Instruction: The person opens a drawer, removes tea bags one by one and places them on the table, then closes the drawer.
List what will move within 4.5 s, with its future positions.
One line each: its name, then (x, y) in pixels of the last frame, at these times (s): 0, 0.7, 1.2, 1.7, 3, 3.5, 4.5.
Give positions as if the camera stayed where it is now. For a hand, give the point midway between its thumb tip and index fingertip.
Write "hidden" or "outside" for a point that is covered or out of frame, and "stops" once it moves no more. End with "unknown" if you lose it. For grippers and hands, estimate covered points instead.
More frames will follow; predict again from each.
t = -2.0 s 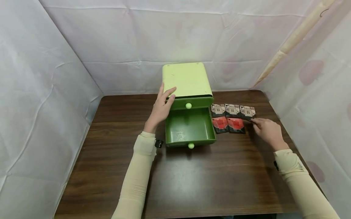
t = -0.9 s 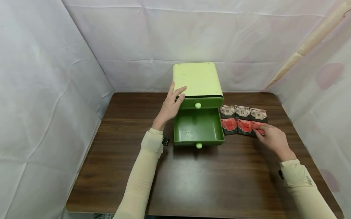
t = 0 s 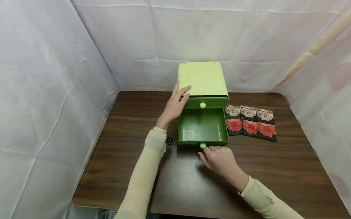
green drawer with round knob: (202, 128) (203, 125) (201, 115) (201, 112) stops
green drawer with round knob: hidden hidden (194, 126) (194, 126) (199, 122) (199, 125) (200, 132)
left hand: (190, 90) (189, 90) (189, 90) (191, 98) stops
right hand: (204, 154) (205, 144) (201, 126) (201, 120) (199, 131) (199, 138) (202, 150)

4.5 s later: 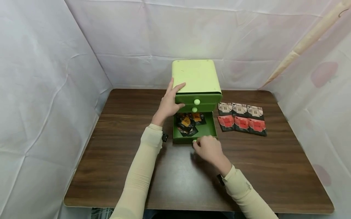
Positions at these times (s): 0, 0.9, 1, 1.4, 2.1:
right hand: (197, 145) (193, 121) (193, 120) (196, 120) unknown

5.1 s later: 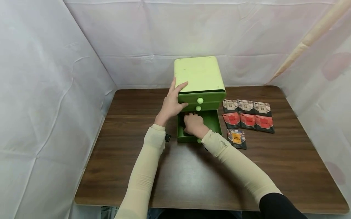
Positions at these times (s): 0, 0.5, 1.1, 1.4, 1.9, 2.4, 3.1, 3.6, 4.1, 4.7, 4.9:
black tea bag with orange label: (187, 121) (187, 121) (195, 120) (204, 120) (240, 127) (259, 139) (252, 141) stops
right hand: (184, 125) (185, 122) (196, 123) (206, 123) (240, 132) (264, 143) (250, 144) (248, 143) (243, 138) (200, 134) (198, 134)

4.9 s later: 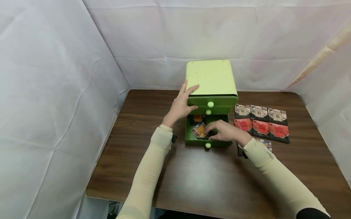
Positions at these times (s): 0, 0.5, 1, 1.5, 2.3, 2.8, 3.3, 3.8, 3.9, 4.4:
black tea bag with orange label: (201, 131) (199, 131) (198, 131) (199, 129) (244, 134) (281, 148) (282, 152) stops
right hand: (206, 138) (203, 138) (198, 134) (202, 129) (251, 136) (290, 153) (284, 159) (281, 154) (275, 149) unknown

